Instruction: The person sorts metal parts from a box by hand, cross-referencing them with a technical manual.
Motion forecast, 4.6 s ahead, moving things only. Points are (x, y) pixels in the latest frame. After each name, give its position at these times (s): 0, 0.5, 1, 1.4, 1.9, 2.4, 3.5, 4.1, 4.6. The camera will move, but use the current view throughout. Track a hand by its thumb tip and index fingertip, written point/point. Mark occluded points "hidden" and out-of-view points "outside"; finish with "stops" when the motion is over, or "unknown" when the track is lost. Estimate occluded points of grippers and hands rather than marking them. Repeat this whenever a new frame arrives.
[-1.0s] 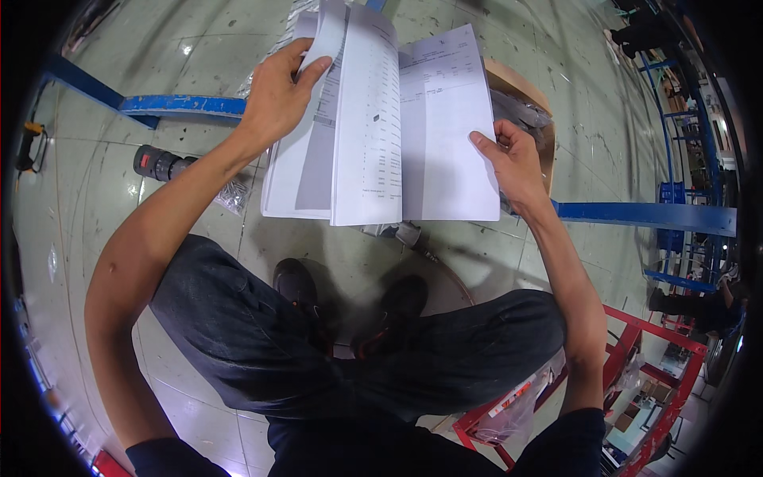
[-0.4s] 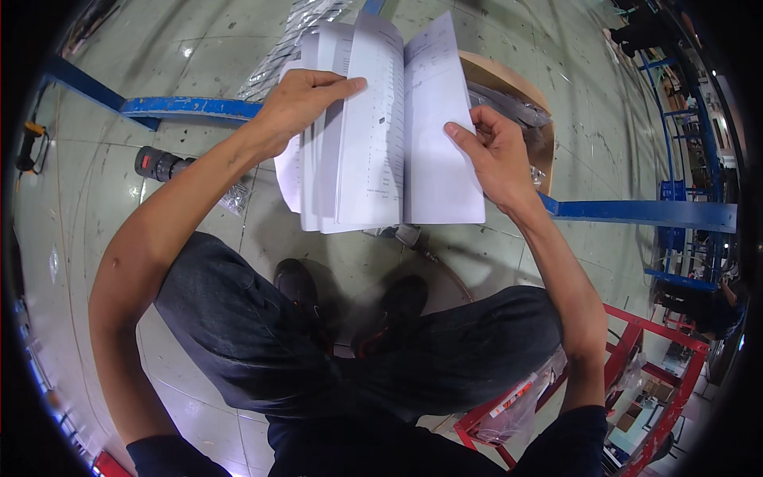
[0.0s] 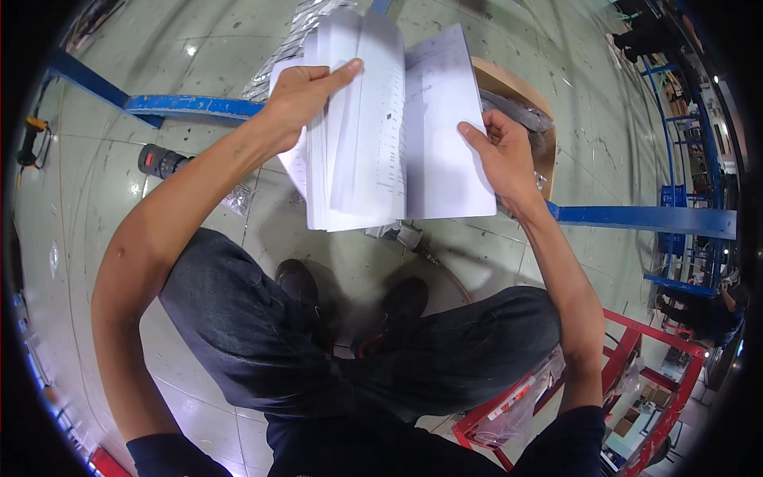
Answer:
white printed technical manual: (391, 126) (373, 133) (376, 133) (377, 132) (377, 132) (387, 129) (391, 129) (382, 121) (379, 123)
left hand: (361, 68)/(353, 90) (306, 65)/(306, 74) (311, 67)/(311, 78) (310, 68)/(310, 79) (308, 67)/(310, 78) (367, 65)/(373, 50) (386, 63)/(366, 75) (318, 68)/(307, 75) (303, 74)/(295, 81)
right hand: (461, 127)/(464, 131) (466, 156)/(468, 157) (469, 158)/(466, 153) (469, 154)/(471, 153) (471, 153)/(472, 153) (457, 137)/(462, 138) (452, 150)/(463, 152) (469, 149)/(477, 149) (468, 145)/(478, 150)

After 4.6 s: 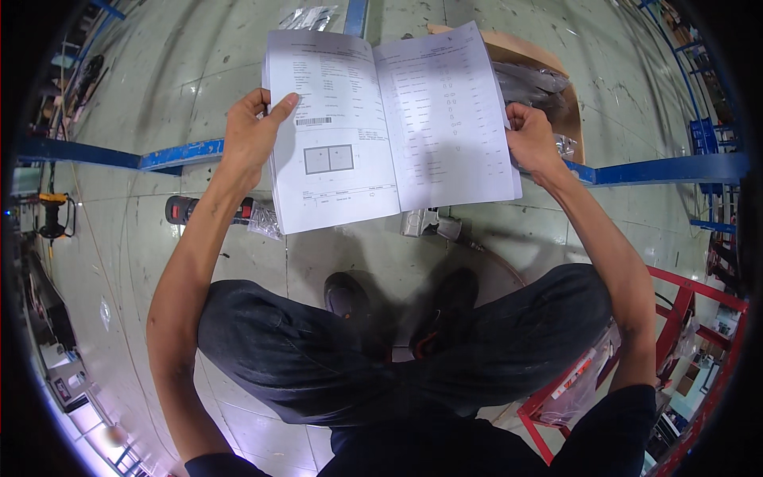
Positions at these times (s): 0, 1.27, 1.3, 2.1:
left hand: (296, 98)/(291, 106) (397, 86)/(383, 92) (402, 86)/(386, 93) (336, 85)/(324, 91)
right hand: (486, 126)/(498, 128) (431, 123)/(446, 117) (426, 125)/(441, 118) (472, 127)/(483, 127)

